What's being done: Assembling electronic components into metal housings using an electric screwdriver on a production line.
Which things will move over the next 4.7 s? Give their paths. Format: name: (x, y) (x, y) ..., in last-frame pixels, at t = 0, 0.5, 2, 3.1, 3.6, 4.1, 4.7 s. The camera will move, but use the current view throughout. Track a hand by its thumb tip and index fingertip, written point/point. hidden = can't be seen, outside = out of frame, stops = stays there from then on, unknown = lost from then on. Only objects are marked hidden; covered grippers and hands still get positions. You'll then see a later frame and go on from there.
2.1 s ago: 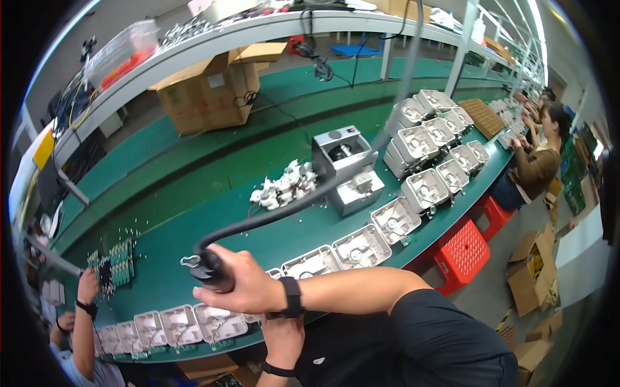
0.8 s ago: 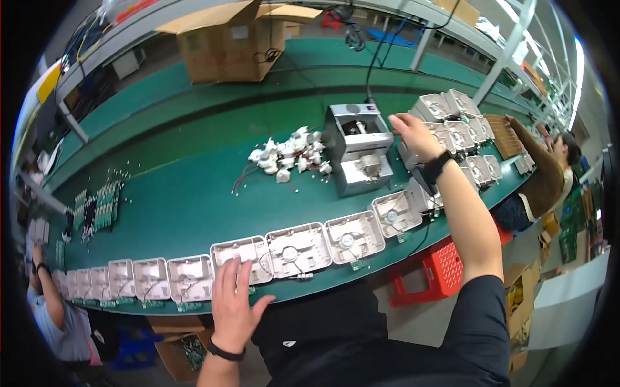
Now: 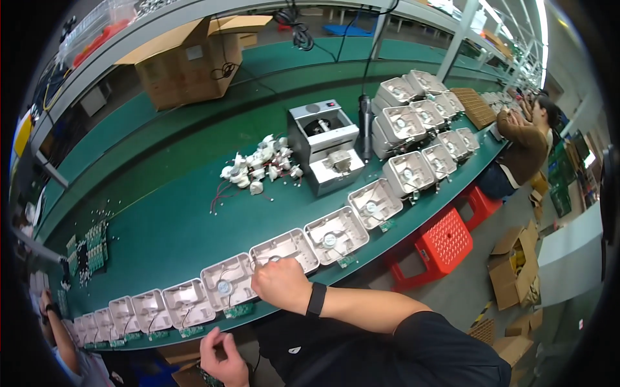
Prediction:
white housing with circuit board: (231, 282) (239, 272) (333, 229) (413, 173) (414, 170) (427, 159) (427, 159)
white housing with circuit board: (285, 253) (310, 228) (390, 193) (446, 153) (453, 152) (448, 142) (448, 142)
white housing with circuit board: (104, 324) (104, 324) (104, 324) (104, 324) (104, 324) (104, 324) (135, 324)
left hand: (226, 335)/(218, 329) (224, 323)/(212, 317) (320, 270)/(306, 243) (411, 202)/(401, 181) (407, 203)/(396, 179) (292, 260)/(275, 245) (162, 321)/(147, 319)
right hand: (260, 277)/(270, 280) (279, 262)/(295, 264) (367, 222)/(372, 224) (424, 170)/(430, 172) (429, 165)/(437, 168) (395, 197)/(397, 194) (332, 275)/(315, 252)

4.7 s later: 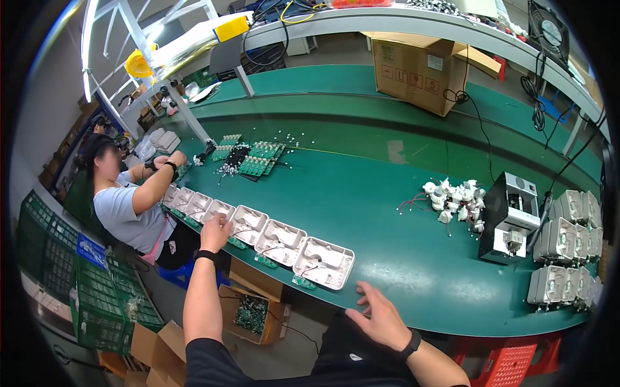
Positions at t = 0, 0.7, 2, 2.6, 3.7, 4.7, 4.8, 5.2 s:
white housing with circuit board: (324, 263) (363, 276) (402, 285) stops
white housing with circuit board: (281, 242) (327, 256) (355, 265) stops
white housing with circuit board: (248, 224) (283, 231) (302, 242) stops
white housing with circuit board: (219, 213) (251, 217) (269, 227) stops
small round motor with wires: hidden hidden hidden hidden (320, 145) (311, 324) (311, 325) (391, 291)
small round motor with wires: hidden hidden hidden hidden (308, 204) (316, 312) (315, 313) (307, 311)
left hand: (228, 224)/(221, 214) (271, 237)/(271, 224) (341, 184)/(350, 162) (337, 197)/(347, 178) (306, 166)/(328, 176) (321, 319)/(345, 322) (322, 323)/(344, 323) (315, 319)/(340, 325)
right hand: (351, 312)/(361, 283) (410, 312)/(437, 295) (411, 337)/(436, 323) (357, 191)/(360, 178) (319, 163)/(338, 136) (314, 330)/(325, 311) (314, 333)/(323, 313) (404, 308)/(411, 290)

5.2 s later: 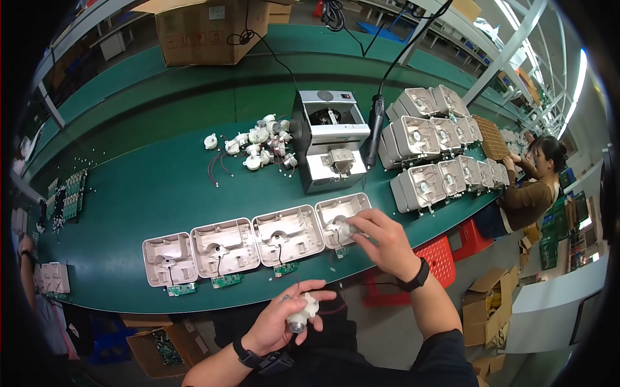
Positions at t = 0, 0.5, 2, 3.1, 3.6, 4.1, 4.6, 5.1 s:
small round motor with wires: (309, 306) (305, 309) (270, 285) (280, 239) stops
small round motor with wires: (288, 303) (278, 309) (246, 303) (255, 308) (241, 315) (222, 259) (214, 253) (217, 252)
small round motor with wires: (296, 324) (288, 329) (267, 318) (237, 315) (227, 319) (188, 312) (189, 326) (193, 310)
left hand: (305, 301)/(320, 289) (300, 317)/(311, 299) (264, 293)/(269, 283) (269, 317)/(254, 293) (262, 319)/(227, 296) (205, 306)/(188, 287) (171, 311)/(187, 302) (185, 305)/(195, 288)
right hand: (354, 238)/(352, 221) (345, 233)/(341, 224) (279, 298)/(283, 284) (278, 278)/(268, 262) (252, 327)/(238, 309) (225, 269)/(220, 255) (219, 257)/(216, 246) (203, 322)/(195, 306)

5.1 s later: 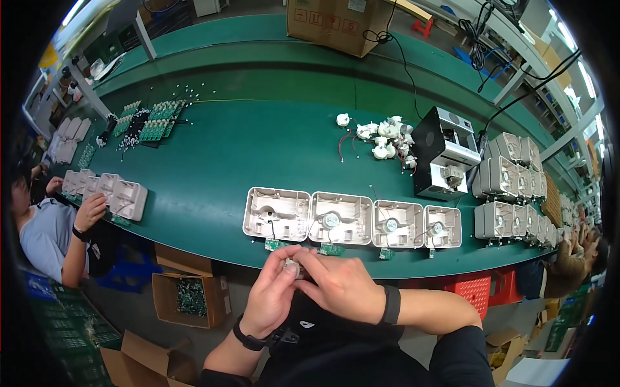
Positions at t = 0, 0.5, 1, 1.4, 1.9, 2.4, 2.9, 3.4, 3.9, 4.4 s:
black electric screwdriver: (481, 150) (481, 150) (481, 150) (481, 150) (481, 150) (481, 150) (481, 150) (472, 148) (530, 158) (513, 166)
small round motor with wires: (292, 268) (310, 283) (306, 277) (240, 223) (254, 222) (273, 216) (262, 213) stops
left hand: (286, 260)/(301, 247) (314, 285)/(316, 265) (307, 283)/(306, 261) (244, 227)/(241, 213) (256, 230)/(257, 214) (269, 225)/(271, 208) (258, 225)/(264, 206) stops
right hand: (299, 283)/(298, 264) (320, 275)/(313, 273) (327, 282)/(321, 272) (277, 276)/(283, 242) (266, 272)/(266, 235) (269, 275)/(264, 235) (478, 160)/(485, 162) (463, 156)/(476, 153) (527, 142)/(525, 137) (503, 151)/(502, 150)

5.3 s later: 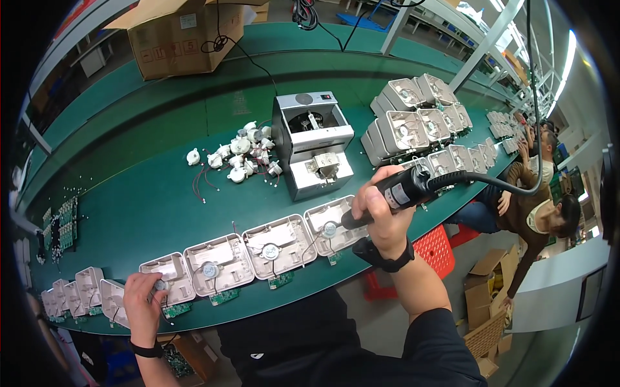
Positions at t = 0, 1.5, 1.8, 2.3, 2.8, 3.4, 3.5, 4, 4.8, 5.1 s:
black electric screwdriver: (387, 197) (405, 135) (392, 143) (392, 188) (393, 180) (382, 192) (374, 205) (350, 210) (370, 214) (338, 221)
small round motor with wires: (160, 284) (178, 275) (180, 277) (180, 276) (180, 277) (188, 272) (188, 271) (189, 272) (195, 271) (197, 272)
left hand: (163, 295)/(157, 277) (181, 288)/(175, 269) (183, 287)/(176, 269) (184, 286)/(177, 268) (184, 285)/(177, 268) (192, 282)/(186, 263) (193, 282)/(187, 263) (192, 281)/(186, 262) (198, 280)/(194, 264) (199, 280)/(195, 263)
right hand: (368, 190)/(375, 178) (380, 122)/(383, 114) (375, 127)/(379, 120) (377, 176)/(383, 167) (370, 169)/(377, 159) (358, 177)/(364, 164) (350, 195)/(358, 179) (327, 207)/(335, 192) (349, 202)/(356, 181) (314, 217)/(325, 199)

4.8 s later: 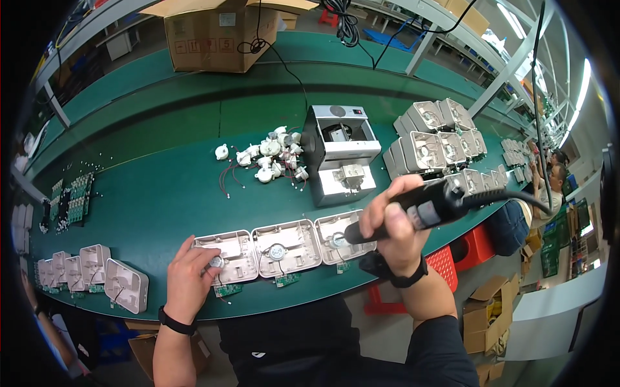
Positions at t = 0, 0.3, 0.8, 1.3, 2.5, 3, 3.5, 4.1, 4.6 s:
black electric screwdriver: (405, 213) (373, 220) (422, 182) (380, 207) (412, 152) (340, 229) (288, 217) (251, 215) (420, 154)
left hand: (217, 270)/(216, 254) (218, 271)/(218, 254) (220, 271)/(219, 253) (221, 270)/(221, 253) (222, 269)/(223, 252) (223, 270)/(223, 254) (224, 266)/(223, 250) (219, 255)/(223, 241) (223, 269)/(222, 253)
right hand: (385, 203)/(391, 187) (348, 217)/(360, 202) (401, 165)/(404, 155) (356, 202)/(361, 182) (399, 136)/(404, 128) (310, 228)/(319, 203) (251, 236)/(260, 211) (235, 229)/(245, 204) (411, 136)/(413, 127)

